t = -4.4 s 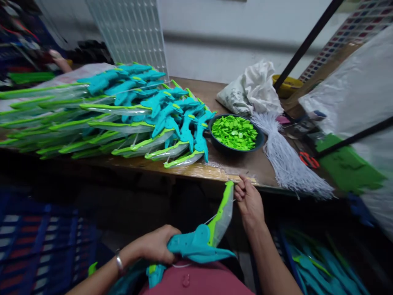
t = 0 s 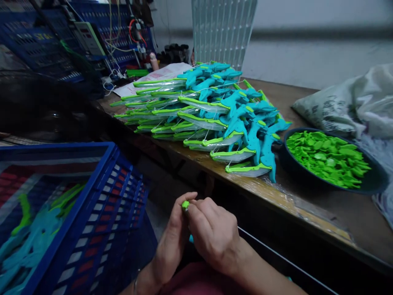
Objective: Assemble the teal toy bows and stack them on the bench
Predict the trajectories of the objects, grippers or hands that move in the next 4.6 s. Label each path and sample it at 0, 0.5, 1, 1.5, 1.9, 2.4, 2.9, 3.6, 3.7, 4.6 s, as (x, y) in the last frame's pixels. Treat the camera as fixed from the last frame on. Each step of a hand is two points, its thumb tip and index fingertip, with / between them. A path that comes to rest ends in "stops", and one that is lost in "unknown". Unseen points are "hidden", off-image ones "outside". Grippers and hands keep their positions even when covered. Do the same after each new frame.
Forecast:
teal toy bow with green limbs: (190, 236) (227, 272) (221, 272) (223, 272) (224, 274) (231, 272) (225, 274) (226, 274) (226, 275) (195, 233)
white bow string: (276, 255) (278, 252) (274, 248) (275, 251) (271, 247) (276, 248) (269, 243) (268, 242) (268, 243) (214, 220)
left hand: (173, 212)/(192, 196) (189, 209)/(193, 211) (188, 209)/(192, 214) (190, 208)/(192, 216) (193, 204)/(192, 215) (194, 204)/(193, 213) (193, 203)/(194, 214) (194, 202)/(195, 209) (194, 202)/(196, 210) (198, 210)/(197, 225)
right hand: (190, 217)/(184, 210) (218, 196)/(212, 197) (192, 208)/(197, 214) (192, 210)/(196, 216) (200, 210)/(190, 208) (199, 205)/(199, 208) (201, 211)/(194, 209) (198, 211)/(195, 206) (198, 210)/(194, 207) (234, 237)/(231, 244)

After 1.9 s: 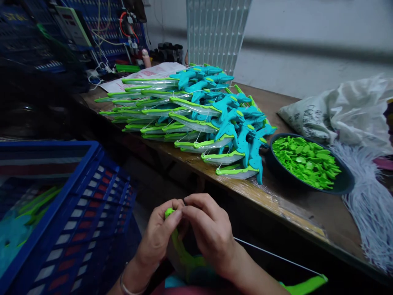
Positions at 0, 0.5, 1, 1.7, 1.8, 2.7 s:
teal toy bow with green limbs: (212, 279) (219, 275) (213, 278) (214, 278) (214, 279) (184, 238)
white bow string: (258, 248) (262, 249) (256, 245) (255, 244) (255, 245) (204, 223)
left hand: (183, 208)/(181, 219) (184, 208)/(183, 217) (183, 208)/(183, 219) (184, 206)/(185, 214) (184, 206)/(185, 214) (188, 215)/(187, 231)
right hand: (189, 216)/(180, 213) (189, 210)/(189, 212) (191, 216)/(184, 214) (187, 216)/(184, 211) (187, 215)/(184, 212) (223, 241)/(219, 249)

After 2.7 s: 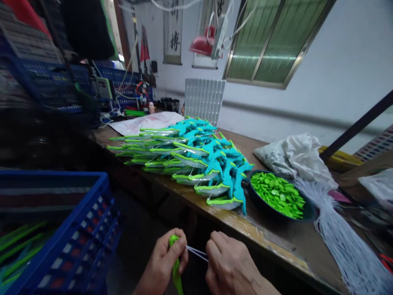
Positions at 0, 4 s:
teal toy bow with green limbs: (177, 275) (203, 138)
white bow string: (197, 252) (191, 134)
left hand: (185, 236)/(183, 253) (173, 230)/(170, 230)
right hand: (213, 258)/(210, 265) (274, 188)/(280, 195)

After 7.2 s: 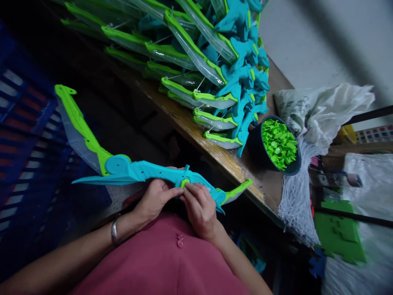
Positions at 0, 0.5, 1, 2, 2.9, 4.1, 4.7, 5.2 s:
teal toy bow with green limbs: (183, 178) (176, 182) (177, 185) (176, 205) (176, 188) (180, 181) (187, 182) (185, 181)
small green plastic cap: (185, 183) (178, 194) (175, 195) (180, 204) hidden hidden hidden hidden
left hand: (186, 188)/(185, 170) (179, 200)/(177, 182) (177, 199)/(171, 194) (179, 204)/(185, 185) (175, 190)/(176, 177) (175, 200)/(180, 199) (186, 191)/(189, 184) (187, 191)/(190, 182)
right hand: (184, 197)/(181, 191) (178, 188)/(181, 170) (178, 191)/(184, 178) (189, 203)/(177, 197) (267, 142)/(270, 142) unknown

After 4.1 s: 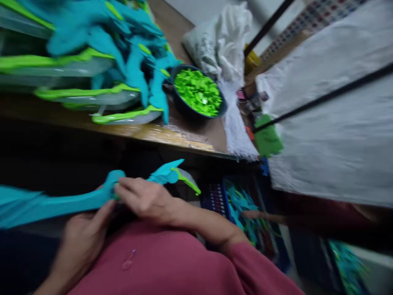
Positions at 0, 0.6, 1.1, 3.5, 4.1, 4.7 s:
teal toy bow with green limbs: (112, 188) (112, 186) (107, 188) (123, 208) (113, 213) (113, 220)
small green plastic cap: hidden (114, 191) (112, 191) (124, 209) (120, 212) (119, 218)
white bow string: hidden hidden hidden (230, 129) (107, 185) (123, 174)
left hand: (116, 211)/(125, 205) (114, 197)/(124, 186) (115, 196)/(122, 183) (114, 198)/(119, 191) (114, 204)/(110, 204) (113, 213)/(109, 212)

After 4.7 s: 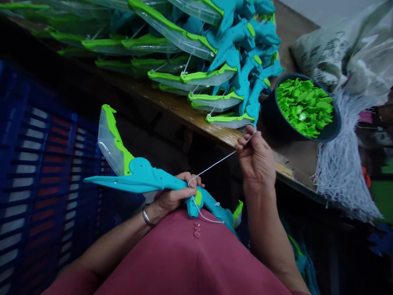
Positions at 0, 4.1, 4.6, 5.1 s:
white bow string: (212, 166) (90, 227) (70, 238) (229, 193)
right hand: (254, 130)/(248, 128) (105, 223)/(94, 236) (93, 223)/(79, 233) (128, 182)/(120, 178)

